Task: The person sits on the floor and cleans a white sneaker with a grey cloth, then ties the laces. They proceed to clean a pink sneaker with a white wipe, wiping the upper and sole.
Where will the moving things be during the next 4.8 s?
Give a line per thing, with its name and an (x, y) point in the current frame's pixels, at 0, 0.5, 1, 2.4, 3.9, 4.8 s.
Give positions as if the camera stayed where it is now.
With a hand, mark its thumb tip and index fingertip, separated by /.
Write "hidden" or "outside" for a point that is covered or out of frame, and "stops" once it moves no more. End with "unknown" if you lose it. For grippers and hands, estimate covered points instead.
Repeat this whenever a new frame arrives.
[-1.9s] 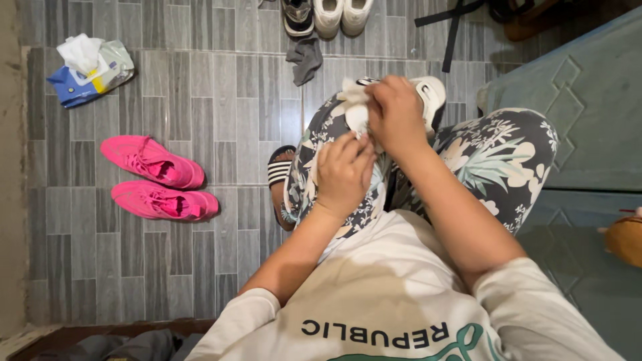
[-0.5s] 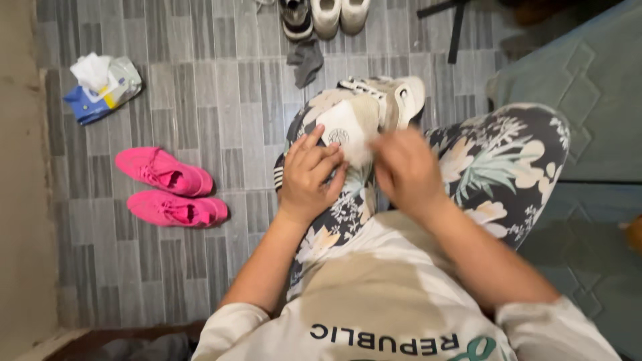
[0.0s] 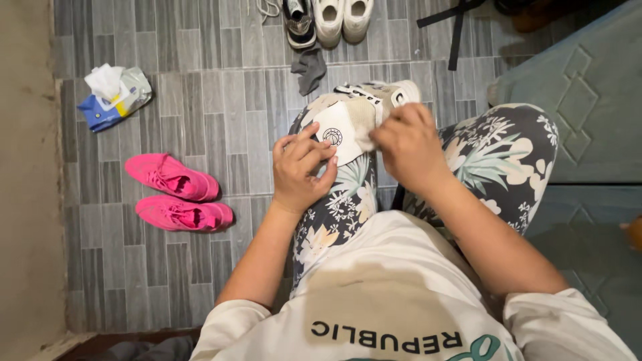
white sneaker with black and beige panels: (366, 112) (363, 118) (362, 121) (372, 130) (297, 89) outside
crumpled white wipe: (366, 134) (376, 152) (385, 108) (344, 108) (329, 34) (267, 51)
grey cloth: (309, 69) (309, 69) (309, 69) (309, 69) (309, 69) (319, 16)
left hand: (334, 156)/(334, 155) (331, 159)/(331, 159) (348, 156)/(348, 155) (354, 161)/(330, 133) (277, 121)/(275, 106) (208, 6)/outside
right hand: (381, 138)/(374, 137) (385, 153)/(379, 156) (394, 121)/(393, 116) (361, 121)/(354, 114) (336, 35)/(337, 32) (313, 11)/(316, 1)

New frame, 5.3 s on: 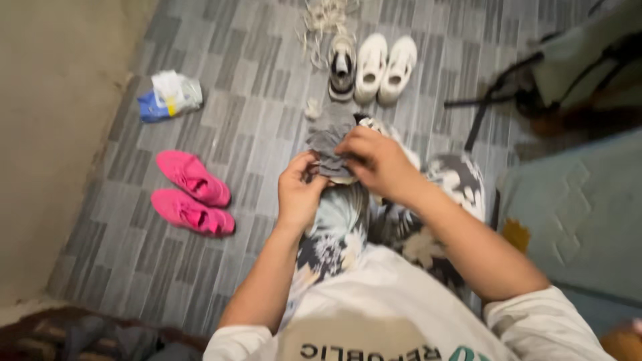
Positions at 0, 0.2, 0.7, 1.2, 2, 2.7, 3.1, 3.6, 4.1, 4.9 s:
white sneaker with black and beige panels: (379, 140) (395, 151) (375, 170) (376, 184) (375, 183) (374, 179) (358, 118) (358, 118) (368, 118) (367, 135)
grey cloth: (331, 148) (344, 166) (361, 154) (333, 169) (346, 162) (385, 195) (420, 132) (420, 117) (404, 119) (382, 131)
left hand: (331, 167)/(328, 154) (334, 189)/(331, 171) (340, 198)/(324, 177) (339, 191)/(330, 176) (338, 203)/(333, 168) (338, 210)/(339, 173) (322, 201)/(322, 182) (343, 80)/(343, 77) (356, 133)/(350, 121) (368, 148)/(364, 145)
right hand: (347, 164)/(337, 151) (358, 205)/(348, 195) (372, 181)/(361, 171) (346, 175)/(340, 166) (370, 188)/(355, 177) (395, 198)/(389, 188) (424, 146)/(432, 134) (425, 122)/(426, 119) (404, 125)/(407, 118) (375, 127)/(383, 127)

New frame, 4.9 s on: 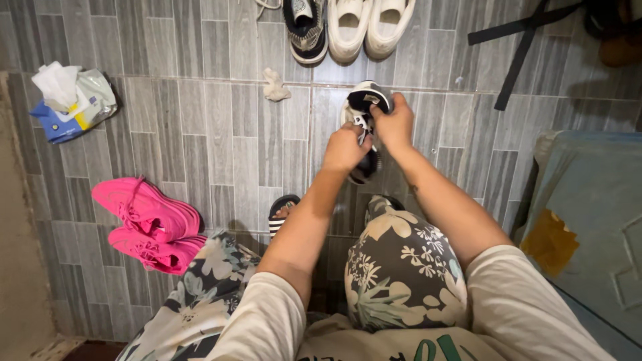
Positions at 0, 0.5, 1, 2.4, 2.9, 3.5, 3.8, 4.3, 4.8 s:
white sneaker with black and beige panels: (365, 122) (364, 137) (364, 137) (380, 142) (380, 143) (380, 147) (371, 138) (371, 120) (410, 118)
grey cloth: (386, 105) (381, 122) (378, 128) (418, 148) (416, 130) (389, 131) (358, 123) (429, 103) (508, 187)
left hand: (369, 139)/(363, 133) (346, 142)/(341, 140) (342, 145)/(340, 144) (372, 162)/(380, 148) (376, 182)/(361, 144) (391, 179)/(360, 140) (406, 179)/(355, 136) (392, 143)/(350, 123) (406, 166)/(348, 89)
right hand: (374, 105)/(386, 99) (373, 147)/(377, 131) (374, 159)/(369, 158) (411, 142)/(406, 149) (411, 130)/(412, 120) (406, 133)/(388, 122) (387, 140)/(371, 133) (439, 105)/(438, 97) (496, 176)/(515, 192)

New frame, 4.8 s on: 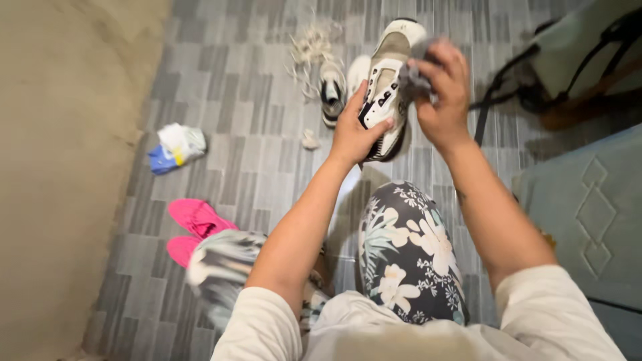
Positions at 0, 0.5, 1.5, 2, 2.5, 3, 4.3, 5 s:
white sneaker with black and beige panels: (389, 88) (308, 31) (321, 42) (281, 31) (284, 50) (286, 60) (331, 79) (348, 109)
grey cloth: (418, 80) (345, 110) (362, 42) (359, 118) (335, 117) (316, 117) (409, 62) (368, 84)
left hand: (390, 122)/(364, 81) (303, 59)/(290, 28) (334, 87)/(314, 42) (281, 50)/(269, 28) (263, 56)/(278, 36) (279, 73)/(299, 46) (353, 114)/(361, 97) (352, 145)/(363, 136)
right hand: (419, 89)/(414, 66) (347, 113)/(330, 107) (355, 56)/(363, 34) (371, 128)/(354, 112) (339, 114)/(334, 94) (308, 111)/(305, 98) (407, 70)/(402, 47) (378, 81)/(362, 69)

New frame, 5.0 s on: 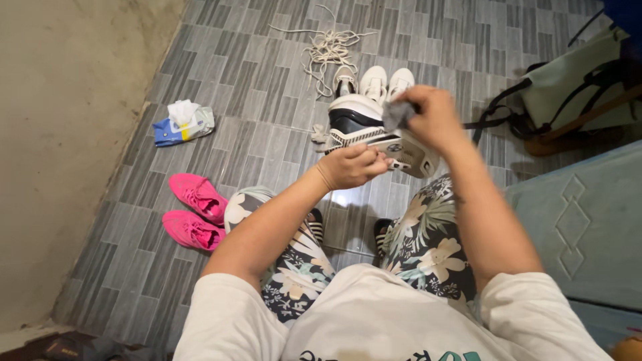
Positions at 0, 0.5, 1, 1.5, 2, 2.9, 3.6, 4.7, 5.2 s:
white sneaker with black and beige panels: (376, 135) (390, 164) (380, 153) (383, 146) (379, 147) (343, 102) (316, 104) (333, 118) (335, 107)
grey cloth: (397, 114) (369, 120) (371, 106) (422, 138) (416, 143) (394, 111) (332, 123) (345, 125) (348, 109)
left hand: (377, 168)/(388, 160) (376, 184)/(377, 179) (380, 184)/(385, 177) (378, 183)/(379, 177) (381, 182)/(383, 176) (348, 125)/(365, 124) (318, 121)/(306, 101) (333, 97)/(328, 95) (337, 87)/(329, 83)
right hand: (406, 113)/(393, 102) (388, 128)/(369, 116) (395, 110)/(379, 92) (429, 139)/(417, 127) (433, 158)/(414, 146) (427, 134)/(406, 111) (345, 147)/(331, 127) (349, 129)/(347, 121) (350, 112)/(353, 97)

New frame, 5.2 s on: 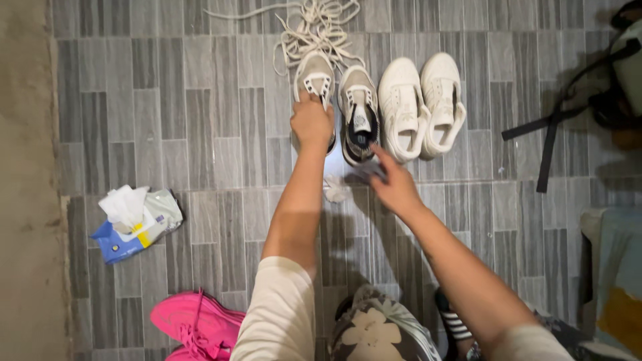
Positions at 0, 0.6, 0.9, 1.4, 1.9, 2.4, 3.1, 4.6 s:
white sneaker with black and beige panels: (315, 92) (301, 110) (327, 106) stops
grey cloth: (369, 172) (345, 160) (343, 179) (301, 250) (332, 248) (346, 249) outside (420, 230)
pink sneaker: (199, 320) (199, 320) (199, 320) (199, 320) (214, 308) (217, 282) (405, 215) (315, 212)
left hand: (331, 108)/(314, 101) (321, 124)/(305, 109) (329, 175)/(324, 165) (279, 293)/(261, 286) (232, 353)/outside outside/(219, 356) outside (304, 282)/(299, 277)
right hand: (374, 178)/(373, 147) (350, 162)/(351, 144) (330, 185)/(333, 177) (303, 276)/(298, 252) (328, 272)/(326, 257) (347, 268)/(345, 253) outside (430, 241)/(428, 238)

